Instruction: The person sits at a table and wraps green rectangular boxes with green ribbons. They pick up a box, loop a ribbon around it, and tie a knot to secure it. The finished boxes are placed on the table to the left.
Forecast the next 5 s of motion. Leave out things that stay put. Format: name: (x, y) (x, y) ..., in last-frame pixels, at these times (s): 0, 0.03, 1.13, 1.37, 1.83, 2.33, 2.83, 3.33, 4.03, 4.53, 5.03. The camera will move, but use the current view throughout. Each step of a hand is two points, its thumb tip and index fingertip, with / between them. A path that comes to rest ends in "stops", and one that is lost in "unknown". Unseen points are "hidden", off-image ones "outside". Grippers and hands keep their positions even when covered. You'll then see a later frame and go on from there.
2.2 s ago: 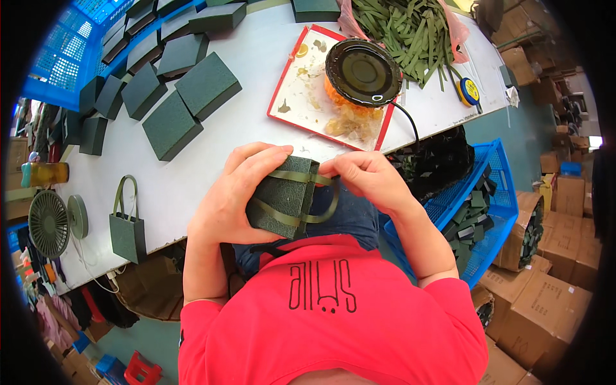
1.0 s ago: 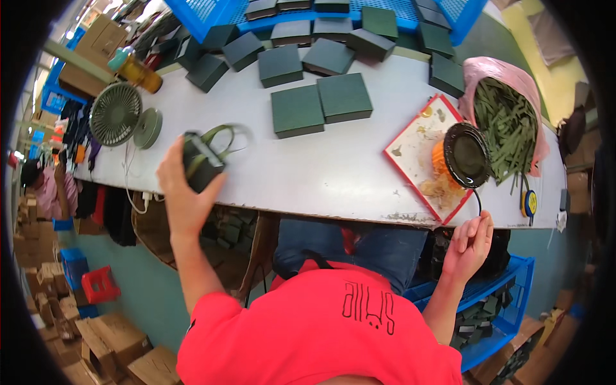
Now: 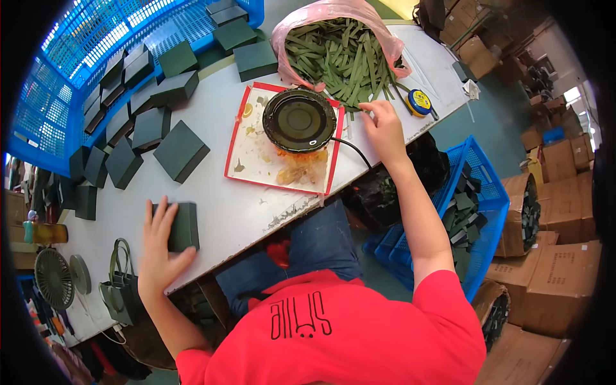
dark green rectangular box: (179, 227) (180, 231) (278, 290) (313, 280) (319, 273) (301, 276) (215, 221) (215, 219) (216, 220) (229, 238) (234, 239)
olive green ribbon: (354, 108) (352, 107) (337, 189) (340, 206) (351, 192) (335, 225) (329, 188) (327, 186) (327, 187) (280, 232) (263, 247)
left hand: (187, 251)/(174, 207) (187, 257)/(177, 211) (273, 339)/(293, 236) (310, 326)/(328, 236) (319, 312)/(331, 239) (304, 306)/(300, 234) (234, 241)/(207, 192) (232, 241)/(206, 190) (231, 241)/(207, 192) (252, 264)/(225, 198) (253, 265)/(233, 198)
right hand: (364, 115)/(363, 108) (362, 114)/(361, 107) (344, 219)/(346, 209) (340, 217)/(339, 211) (363, 174)/(347, 161) (354, 182)/(354, 175) (338, 154)/(335, 156) (332, 147)/(329, 152) (328, 148)/(331, 156) (284, 231)/(288, 233) (261, 248)/(272, 251)

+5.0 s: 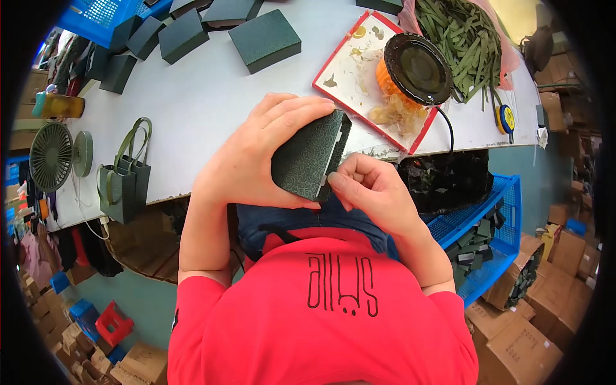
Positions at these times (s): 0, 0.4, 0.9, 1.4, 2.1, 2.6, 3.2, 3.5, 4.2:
dark green rectangular box: (308, 156) (309, 160) (310, 160) (302, 152) (325, 157) (325, 150) (279, 152) (281, 157) (333, 175)
olive green ribbon: (332, 180) (330, 185) (359, 221) (330, 176) (350, 175) (358, 174) (376, 160) (373, 158) (390, 170)
left hand: (308, 195)/(332, 108) (306, 196)/(333, 109) (305, 194)/(336, 111) (302, 188)/(323, 106) (316, 181)/(346, 117) (327, 180)/(343, 103) (289, 187)/(283, 111) (286, 190)/(286, 118) (327, 204)/(353, 141)
right hand: (332, 180)/(338, 188) (327, 183)/(337, 191) (325, 183)/(334, 192) (337, 163)/(334, 173) (333, 178)/(340, 177) (347, 196)/(331, 205) (442, 151)/(428, 134) (439, 143)/(429, 136) (437, 113)/(428, 115)

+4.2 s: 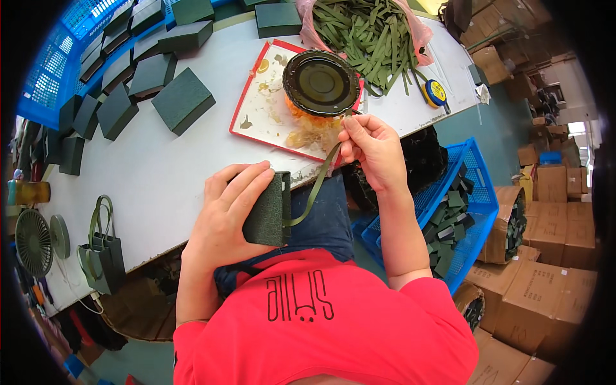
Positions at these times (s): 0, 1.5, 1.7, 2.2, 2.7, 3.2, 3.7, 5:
dark green rectangular box: (266, 209) (261, 220) (261, 221) (260, 217) (189, 185) (176, 191) (180, 187) (202, 188)
olive green ribbon: (318, 188) (310, 240) (311, 241) (310, 227) (246, 156) (169, 142) (186, 198) (204, 191)
olive green ribbon: hidden hidden hidden hidden hidden (369, 88) (388, 98) (459, 40)
left hand: (271, 235)/(271, 175) (272, 249)/(266, 170) (271, 247)/(268, 174) (264, 238)/(264, 175) (204, 207)/(175, 151) (148, 190)/(146, 195) (195, 217)/(186, 179) (217, 210)/(198, 157)
right hand: (350, 118)/(344, 122) (289, 199)/(302, 203) (288, 199)/(302, 205) (295, 184)/(288, 189) (390, 112)/(391, 109) (368, 92)/(372, 86) (386, 97)/(385, 97) (458, 52)/(447, 50)

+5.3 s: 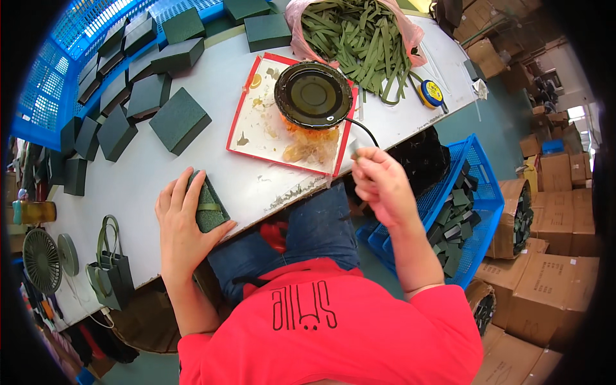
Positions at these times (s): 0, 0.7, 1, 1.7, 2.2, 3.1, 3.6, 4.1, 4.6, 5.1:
dark green rectangular box: (205, 203) (269, 268) (269, 262) (215, 198) (220, 205) (234, 219) (244, 226) (243, 223) (239, 218) (232, 206)
olive green ribbon: (208, 206) (259, 268) (260, 263) (216, 200) (220, 208) (230, 225) (242, 231) (243, 229) (240, 226) (233, 215)
olive green ribbon: (355, 154) (297, 202) (299, 209) (333, 173) (332, 172) (268, 229) (271, 240) (280, 232) (271, 224) (264, 214)
left hand: (226, 225)/(201, 176) (271, 319)/(290, 219) (274, 312)/(287, 214) (235, 218)/(203, 165) unknown
right hand: (363, 157)/(354, 155) (308, 206)/(307, 196) (300, 213)/(298, 199) (343, 135)/(339, 140) (335, 126)/(334, 137) (274, 229)/(281, 230) (267, 239)/(281, 242) (274, 243)/(268, 225) (274, 220)/(278, 215) (301, 207)/(292, 206)

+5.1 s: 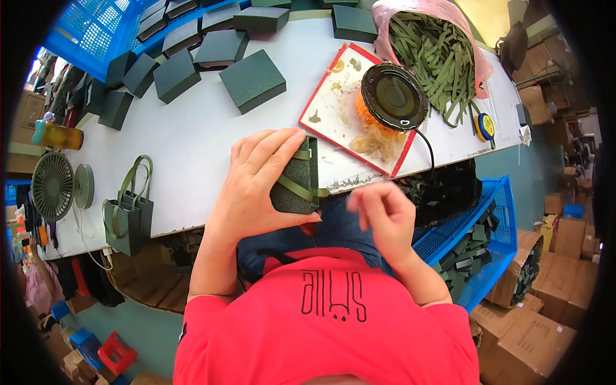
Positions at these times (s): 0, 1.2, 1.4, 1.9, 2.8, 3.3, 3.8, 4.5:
dark green rectangular box: (294, 177) (317, 204) (307, 198) (311, 199) (309, 197) (312, 203) (313, 209) (309, 202)
olive green ribbon: (293, 187) (302, 204) (304, 208) (309, 208) (307, 204) (306, 211) (310, 216) (305, 211)
olive green ribbon: (324, 193) (379, 194) (370, 197) (379, 198) (373, 194) (359, 220) (358, 233) (341, 205)
left hand: (310, 212)/(300, 134) (341, 237)/(343, 161) (318, 236)/(321, 165) (318, 235)/(323, 162) (316, 232)/(320, 161) (321, 242)/(326, 155) (320, 248)/(331, 165) (317, 240)/(326, 160)
right hand: (360, 197)/(350, 193) (436, 174)/(434, 162) (435, 167)/(426, 154) (427, 148)/(417, 147) (407, 133)/(405, 143) (352, 189)/(353, 195) (339, 192)/(346, 201) (369, 172)/(366, 163)

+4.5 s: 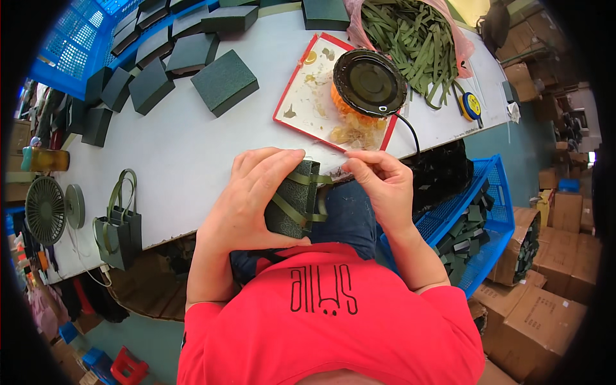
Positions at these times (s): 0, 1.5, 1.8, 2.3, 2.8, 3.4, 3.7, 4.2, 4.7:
green box with ribbon handles: (115, 240) (115, 240) (115, 240) (115, 240) (129, 316) hidden hidden hidden hidden
dark green rectangular box: (291, 199) (149, 175) (155, 176) (154, 177) (121, 267) hidden hidden hidden hidden
dark green rectangular box: (224, 82) (224, 82) (224, 82) (224, 82) (224, 82) (224, 82) (244, 77) (235, 138) (219, 143)
dark green rectangular box: (151, 86) (151, 86) (151, 86) (151, 86) (151, 86) (151, 86) (156, 84) (144, 143) (144, 143)
dark green rectangular box: (193, 54) (193, 54) (193, 54) (193, 54) (193, 54) (193, 54) (201, 50) (179, 112) (180, 108)
olive green ribbon: (288, 209) (162, 170) (169, 165) (180, 127) hidden hidden hidden hidden hidden
olive green ribbon: (324, 199) (179, 132) (187, 125) (184, 115) (111, 220) hidden hidden hidden hidden
left hand: (304, 237)/(303, 155) (185, 176)/(143, 145) (186, 173)/(152, 147) (182, 195)/(166, 158) (138, 248)/(118, 247) (217, 83)/(196, 53) (247, 73)/(231, 55) (254, 140)/(243, 121) (337, 236)/(350, 230)
right hand: (351, 163)/(348, 154) (375, 175)/(374, 166) (375, 176)/(373, 171) (364, 170)/(356, 176) (352, 168)/(345, 173) (344, 180)/(348, 183) (390, 168)/(381, 169) (357, 191)/(361, 193) (339, 232)/(341, 227)

